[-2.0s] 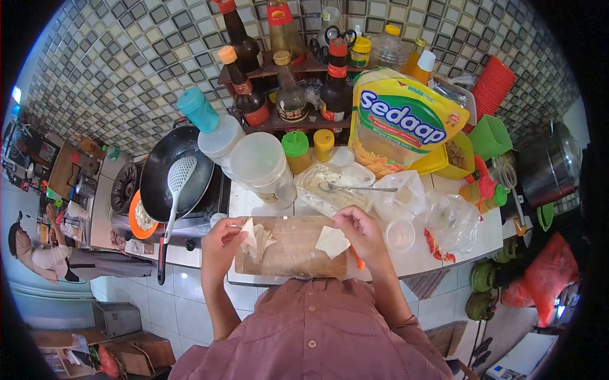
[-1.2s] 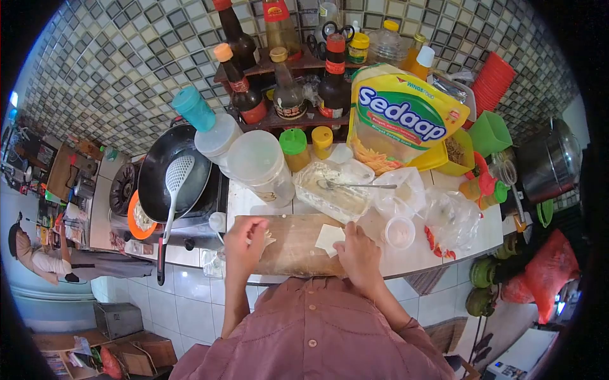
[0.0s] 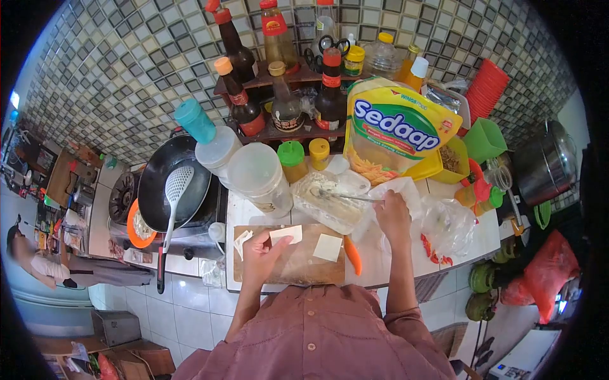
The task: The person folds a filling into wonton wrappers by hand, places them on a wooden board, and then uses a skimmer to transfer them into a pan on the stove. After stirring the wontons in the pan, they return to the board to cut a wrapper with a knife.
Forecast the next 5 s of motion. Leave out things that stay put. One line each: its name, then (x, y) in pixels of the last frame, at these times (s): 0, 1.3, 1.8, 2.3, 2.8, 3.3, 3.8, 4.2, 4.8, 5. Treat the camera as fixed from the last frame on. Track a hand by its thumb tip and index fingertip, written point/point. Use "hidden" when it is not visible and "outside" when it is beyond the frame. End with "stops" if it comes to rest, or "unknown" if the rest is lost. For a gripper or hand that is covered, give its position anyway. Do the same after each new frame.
long metal spoon: (348, 197) (342, 188) (341, 187) (337, 196) (327, 215) (329, 218) (325, 214) (332, 207) (355, 194) (351, 195)
white wonton wrapper: (286, 236) (271, 222) (275, 223) (285, 225) (287, 225) (284, 225) (283, 227) (285, 228) (300, 235) (307, 238)
left hand: (288, 240)/(288, 232) (274, 231)/(275, 219) (280, 234)/(283, 223) (284, 236)/(291, 225) (284, 238)/(292, 227) (277, 239)/(287, 229) (276, 238)/(284, 224) (280, 240)/(287, 224) (295, 246)/(299, 228) (298, 249)/(306, 233)
right hand: (378, 205)/(387, 200) (357, 190)/(355, 190) (382, 185)/(374, 184) (392, 193)/(381, 192) (381, 205)/(373, 207) (375, 210)/(370, 211) (375, 210)/(370, 211) (382, 206)/(376, 207) (391, 200)/(399, 194) (348, 223)/(347, 218)

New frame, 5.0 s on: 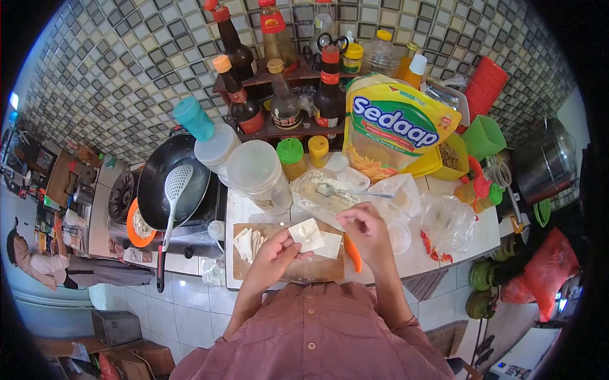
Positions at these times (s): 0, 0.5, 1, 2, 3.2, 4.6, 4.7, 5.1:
white wonton wrapper: (306, 235) (309, 240) (301, 244) (303, 245) (262, 238) (249, 240) hidden hidden
white wonton wrapper: (329, 245) (329, 245) hidden hidden (324, 245) (305, 242) (301, 239) (285, 233)
left hand: (298, 246)/(305, 230) (302, 250)/(309, 236) (294, 244)/(305, 234) (295, 238)/(306, 229) (249, 232)/(251, 229) (301, 243)/(303, 238) (298, 242)/(301, 232) (290, 238)/(292, 229)
right hand: (347, 219)/(346, 215) (323, 236)/(322, 233) (317, 247)/(318, 241) (318, 253)/(314, 246) (328, 242)/(329, 235) (376, 204)/(381, 194) (384, 198)/(390, 188) (382, 198)/(389, 190)

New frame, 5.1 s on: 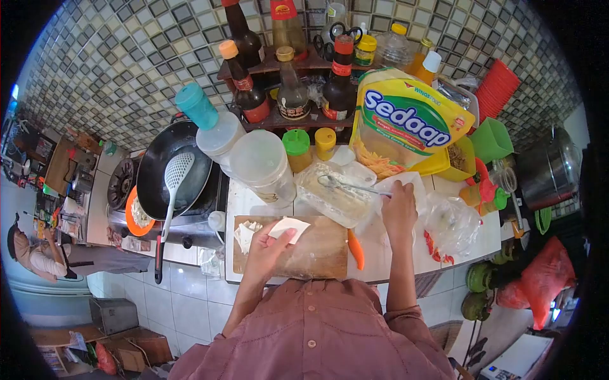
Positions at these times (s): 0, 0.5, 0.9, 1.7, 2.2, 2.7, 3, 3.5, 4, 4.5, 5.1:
long metal spoon: (354, 186) (360, 183) (347, 185) (357, 181) (346, 210) (345, 216) (343, 216) (339, 213) (339, 211) (354, 190) (355, 188)
white wonton wrapper: (289, 229) (284, 226) (280, 222) (287, 221) (303, 223) (298, 221) (297, 220) (295, 220) (294, 221) (298, 221) (316, 235)
left hand: (294, 234)/(296, 224) (283, 226)/(288, 218) (279, 227)/(281, 217) (277, 225)/(285, 216) (291, 228)/(302, 220) (290, 233)/(301, 219) (288, 233)/(299, 221) (287, 232)/(297, 216) (286, 231)/(296, 215) (292, 233)/(299, 216) (310, 248)/(316, 227)
right hand: (388, 196)/(397, 188) (378, 185)/(381, 189) (359, 184)/(362, 188) (401, 174)/(399, 177) (402, 192)/(394, 195) (397, 210)/(398, 203) (392, 211)/(395, 204) (387, 209)/(388, 201) (385, 206)/(387, 199) (393, 202)/(394, 197) (338, 232)/(337, 224)

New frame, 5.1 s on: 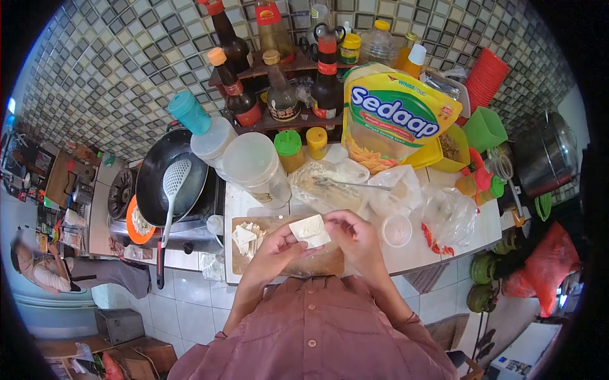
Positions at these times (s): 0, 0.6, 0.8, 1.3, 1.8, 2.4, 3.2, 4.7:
white wonton wrapper: (310, 231) (299, 235) (294, 232) (288, 232) (286, 238) (246, 258) (159, 209) hidden
left hand: (305, 244)/(310, 223) (296, 241)/(299, 222) (294, 238)/(295, 219) (288, 241)/(293, 221) (285, 240)/(291, 224) (242, 252)/(250, 249) (135, 252)/(144, 259) (111, 253)/(118, 266)
right hand: (331, 226)/(330, 219) (318, 235)/(318, 229) (316, 242)/(311, 231) (313, 238)/(304, 228) (310, 252)/(300, 238) (260, 259)/(262, 251) (176, 201)/(178, 204) (235, 246)/(237, 237)

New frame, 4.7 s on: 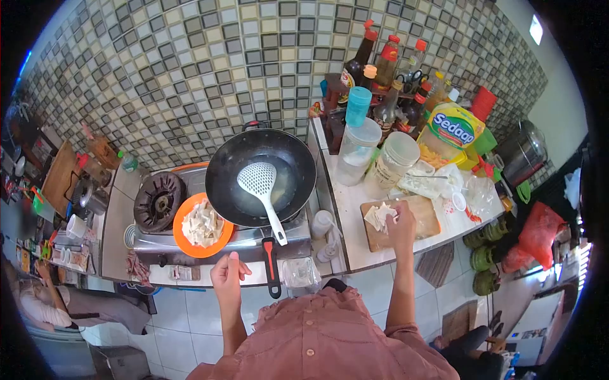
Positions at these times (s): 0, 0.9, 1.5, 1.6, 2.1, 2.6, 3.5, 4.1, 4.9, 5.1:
folded triangular wonton: hidden hidden (383, 213) (380, 202) (278, 195) stops
left hand: (232, 253)/(241, 271) (230, 265)/(241, 282) (240, 260)/(250, 279) (238, 260)/(248, 278) (240, 269)/(251, 286) (249, 254)/(258, 272) (229, 257)/(239, 269) (279, 289)/(282, 292) (326, 292)/(319, 300) (327, 289)/(320, 296)
right hand: (390, 217)/(396, 206) (396, 206)/(402, 196) (390, 218)/(397, 215) (385, 211)/(391, 208) (349, 183)/(357, 171) (388, 216)/(395, 207) (339, 178)/(337, 166) (379, 223)/(377, 215) outside (325, 307)/(327, 292)

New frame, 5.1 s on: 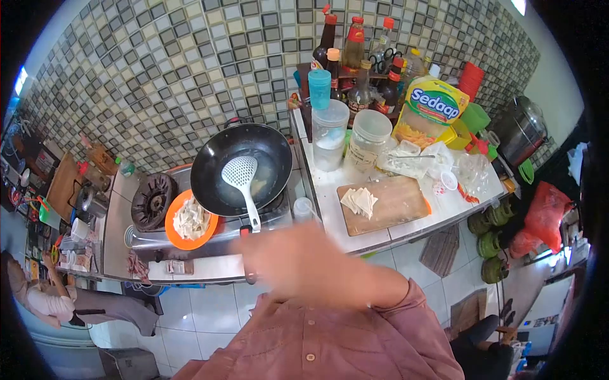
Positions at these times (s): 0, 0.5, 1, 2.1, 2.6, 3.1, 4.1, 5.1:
translucent squeeze bottle: (304, 209) (300, 212) (300, 203) (302, 188) (313, 190) (316, 188) (315, 189) (302, 182)
left hand: (309, 277)/(304, 285) (308, 275)/(304, 280) (299, 269)/(298, 274) (304, 279)/(303, 281) (295, 282)/(295, 289) (294, 283)/(296, 289) (293, 287)/(295, 293) (297, 279)/(297, 283)
right hand: (254, 277)/(258, 262) (306, 211)/(310, 207) (304, 183)/(309, 185) (295, 204)/(294, 207) (301, 210)/(303, 207) (303, 213)/(303, 213) (307, 210)/(308, 212) (298, 198)/(299, 198)

